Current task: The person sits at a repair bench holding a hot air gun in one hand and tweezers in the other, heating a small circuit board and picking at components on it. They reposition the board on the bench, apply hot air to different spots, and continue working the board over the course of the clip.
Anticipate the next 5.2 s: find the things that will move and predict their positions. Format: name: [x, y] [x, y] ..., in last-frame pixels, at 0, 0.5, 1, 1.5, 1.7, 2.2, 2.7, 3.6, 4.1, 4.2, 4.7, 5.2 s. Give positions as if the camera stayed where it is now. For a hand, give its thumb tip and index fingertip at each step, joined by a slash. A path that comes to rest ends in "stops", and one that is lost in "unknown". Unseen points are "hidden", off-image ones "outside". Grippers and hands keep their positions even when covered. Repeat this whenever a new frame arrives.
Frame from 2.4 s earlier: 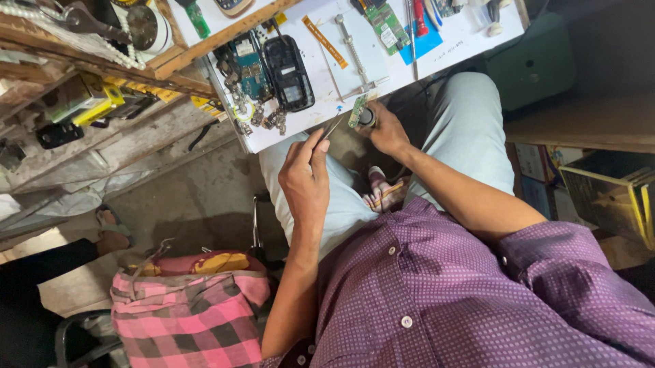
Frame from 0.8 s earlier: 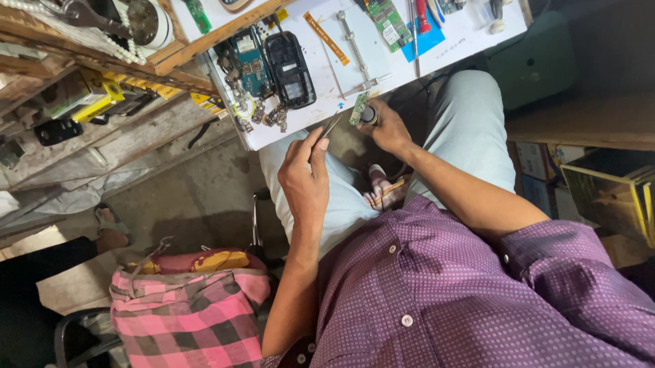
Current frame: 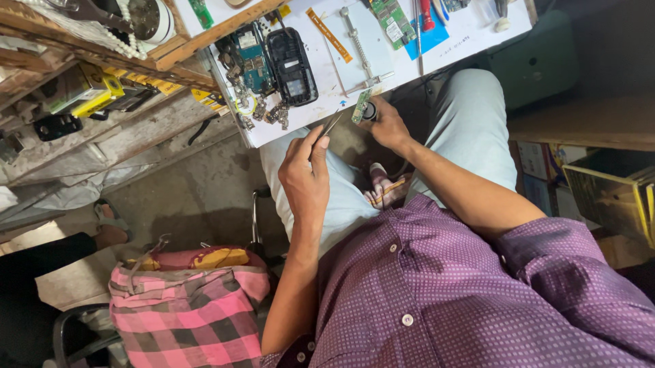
black and yellow hot air gun: [370, 111] [373, 115] [372, 112] [371, 112] [371, 113] [370, 114] [368, 115] [403, 150] [435, 169] [443, 166] [479, 137] [491, 180]
metal tweezers: [326, 131] [327, 129] [322, 131] [324, 133] [325, 133] [325, 136] [324, 138] [372, 172] [412, 179] [422, 178] [429, 158] [430, 174]
left hand: [324, 139]/[319, 128] [325, 137]/[320, 127] [320, 138]/[315, 127] [321, 140]/[317, 129] [323, 140]/[318, 130] [323, 142]/[318, 133] [322, 145]/[318, 136] [391, 177]/[375, 160] [439, 190]/[422, 162] [448, 188]/[434, 159] [468, 176]/[456, 151] [449, 195]/[450, 170]
right hand: [356, 123]/[359, 95] [356, 121]/[358, 98] [359, 120]/[362, 97] [357, 122]/[359, 98] [359, 125]/[361, 99] [359, 126]/[363, 100] [355, 125]/[356, 100] [391, 160]/[404, 142] [420, 170]/[436, 155] [428, 163]/[444, 146] [421, 193]/[452, 147] [491, 232]/[528, 175]

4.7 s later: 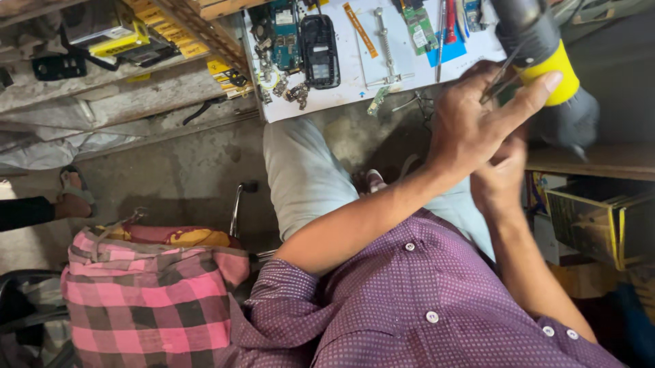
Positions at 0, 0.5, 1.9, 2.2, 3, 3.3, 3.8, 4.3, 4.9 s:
black and yellow hot air gun: [548, 72] [568, 102] [458, 80] [464, 112] [464, 75] [434, 67] [437, 65] [451, 59] [446, 56]
metal tweezers: [498, 81] [488, 108] [351, 131] [359, 131] [364, 144] [361, 143] [369, 138] [375, 136] [377, 132]
left hand: [548, 91]/[527, 77] [512, 124]/[506, 111] [350, 142]/[354, 136] [358, 141]/[358, 137] [364, 142]/[366, 138] [360, 141]/[363, 137] [368, 135]/[371, 132] [374, 133]/[376, 130] [376, 127]/[379, 128]
right hand: [461, 145]/[499, 104] [564, 156]/[607, 101] [420, 86]/[462, 60] [429, 116]/[470, 91] [428, 84]/[464, 57] [397, 80]/[423, 51] [396, 79]/[423, 47] [409, 72]/[438, 44] [401, 74]/[429, 40]

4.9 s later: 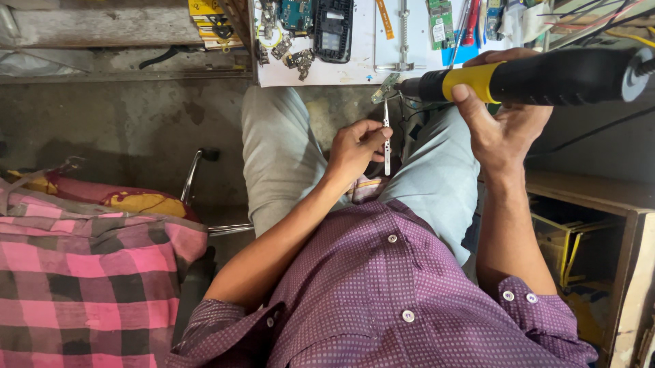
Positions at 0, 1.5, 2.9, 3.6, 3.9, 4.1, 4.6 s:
black and yellow hot air gun: [507, 82] [546, 85] [537, 86] [526, 84] stops
metal tweezers: [387, 136] [404, 137] stops
left hand: [388, 131]/[388, 131] [405, 132]/[404, 132] stops
right hand: [454, 88]/[493, 60] [496, 93]/[525, 74] [489, 94]/[518, 76] [477, 96]/[504, 77] [478, 95]/[507, 77] [478, 95]/[509, 74] [474, 96]/[503, 76]

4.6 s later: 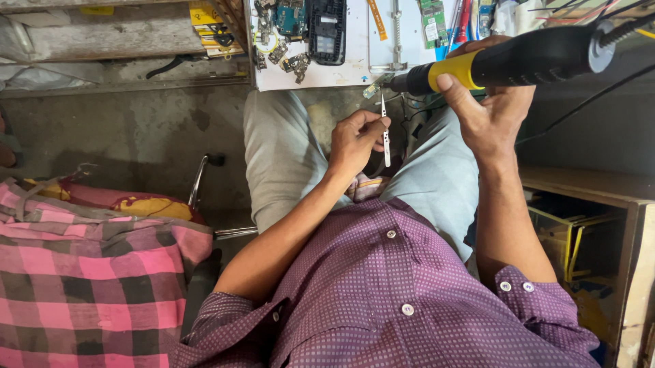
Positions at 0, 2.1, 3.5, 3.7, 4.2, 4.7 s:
small green circuit board: [377, 86] [377, 86] [368, 82] stops
right hand: [439, 80]/[466, 59] [444, 80]/[472, 59] [441, 75]/[472, 53] [451, 74]/[483, 47] [447, 79]/[480, 51] [435, 84]/[470, 56]

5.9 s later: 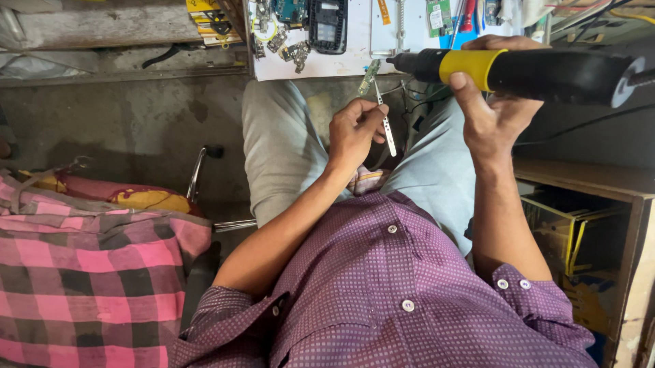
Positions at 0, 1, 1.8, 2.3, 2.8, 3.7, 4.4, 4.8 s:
black and yellow hot air gun: [501, 72] [521, 109] hidden hidden outside hidden hidden hidden
metal tweezers: [385, 119] [386, 111] [385, 103] [389, 94] [392, 96] [397, 96] [400, 101] [395, 102]
small green circuit board: [368, 78] [374, 66] [380, 47] [385, 35] [389, 40] [393, 41] [393, 48] [386, 54]
left hand: [385, 108]/[384, 109] [386, 101]/[385, 107] [384, 90]/[385, 96] [388, 80]/[388, 87] [392, 83]/[393, 89] [396, 82]/[396, 87] [399, 86]/[398, 91] [396, 93]/[395, 96]
right hand: [453, 77]/[499, 50] [470, 133]/[525, 113] unknown

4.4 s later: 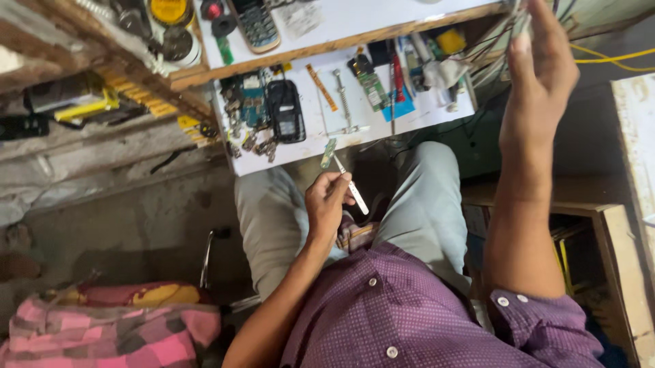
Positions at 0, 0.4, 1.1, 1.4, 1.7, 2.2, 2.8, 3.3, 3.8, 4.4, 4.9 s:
metal tweezers: [351, 185] [349, 186] [349, 187] [352, 186] [352, 187] [352, 187] [352, 190] [333, 206] [330, 195] [320, 186] [323, 196]
left hand: [347, 175]/[348, 177] [347, 179]/[348, 180] [345, 178]/[347, 182] [349, 179]/[350, 182] [349, 180]/[351, 182] [349, 178]/[351, 181] [350, 184]/[352, 187] [333, 202]/[336, 200] [331, 193]/[333, 192] [319, 191]/[321, 190] [322, 203]/[325, 202]
right hand: [519, 44]/[528, 15] [369, 144]/[366, 132] [362, 136]/[359, 131] [361, 137]/[359, 132] [361, 135]/[359, 132] [359, 145]/[357, 140] [358, 145]/[356, 141] [365, 144]/[364, 139] stops

